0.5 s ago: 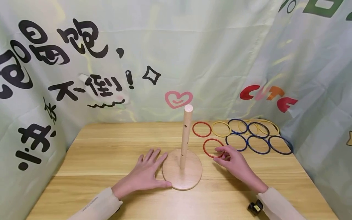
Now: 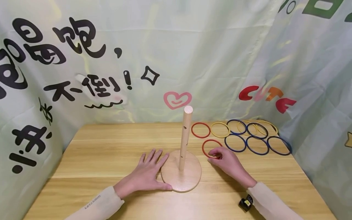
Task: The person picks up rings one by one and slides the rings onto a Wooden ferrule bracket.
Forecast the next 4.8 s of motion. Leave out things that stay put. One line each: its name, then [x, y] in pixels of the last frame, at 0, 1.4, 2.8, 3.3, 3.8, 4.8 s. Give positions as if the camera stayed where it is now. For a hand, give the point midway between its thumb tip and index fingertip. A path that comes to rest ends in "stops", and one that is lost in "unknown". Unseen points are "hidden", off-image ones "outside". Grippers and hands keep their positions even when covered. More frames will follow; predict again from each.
red plastic ring: [212, 149] [213, 162] [190, 124] [185, 138] [182, 154] [181, 166]
right hand: [212, 159] [221, 157] [206, 114] [199, 131] [195, 147] [192, 161]

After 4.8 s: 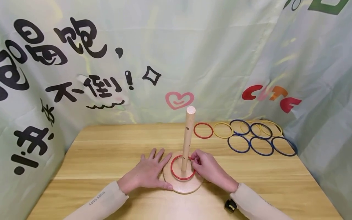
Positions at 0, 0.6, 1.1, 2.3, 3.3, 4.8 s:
blue plastic ring: [239, 144] [239, 144] [239, 144] [237, 145] [218, 170] [188, 126]
right hand: [194, 162] [195, 162] [216, 153] [236, 154] [227, 159] [205, 121]

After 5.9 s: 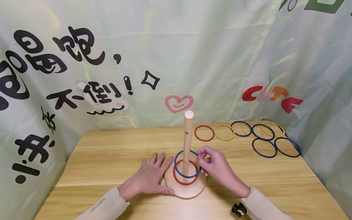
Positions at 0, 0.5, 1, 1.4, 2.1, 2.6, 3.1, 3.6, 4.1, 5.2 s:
blue plastic ring: [188, 164] [187, 169] [186, 172] stops
yellow plastic ring: [224, 132] [224, 132] [224, 132] [224, 132] [224, 132] [224, 135] [225, 147] [219, 164] [209, 170] [185, 128]
right hand: [200, 159] [198, 164] [197, 165] [211, 153] [227, 140] [227, 144] [230, 154] [226, 165] [219, 163] [200, 121]

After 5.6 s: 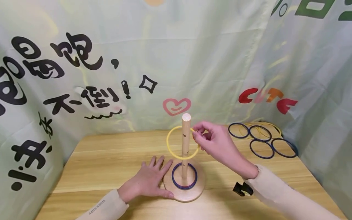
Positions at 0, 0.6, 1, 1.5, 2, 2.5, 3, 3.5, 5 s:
yellow plastic ring: [183, 142] [184, 166] [186, 171] [185, 175] stops
blue plastic ring: [239, 130] [239, 130] [239, 130] [239, 130] [239, 130] [239, 130] [239, 130] [239, 131] [228, 160]
right hand: [195, 134] [194, 157] [195, 163] [193, 166] [203, 159] [233, 140] [239, 136] [238, 138] [237, 149]

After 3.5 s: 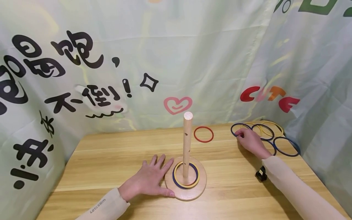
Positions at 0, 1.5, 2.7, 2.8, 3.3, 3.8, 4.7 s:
blue plastic ring: [241, 130] [230, 159] [208, 128] [204, 127] [190, 134] [186, 152] [186, 169]
right hand: [240, 137] [239, 148] [219, 119] [216, 118] [203, 127] [198, 145] [198, 162]

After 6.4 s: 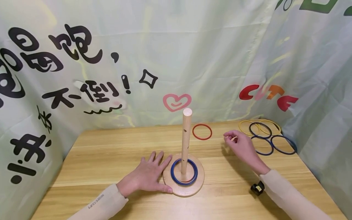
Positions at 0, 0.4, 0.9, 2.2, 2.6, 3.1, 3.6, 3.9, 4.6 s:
yellow plastic ring: [249, 128] [249, 128] [249, 127] [232, 139] [229, 149] [223, 150] [212, 134] [201, 125] [187, 133]
right hand: [228, 137] [242, 130] [246, 132] [235, 139] [237, 142] [234, 140] [223, 124] [214, 115] [201, 125]

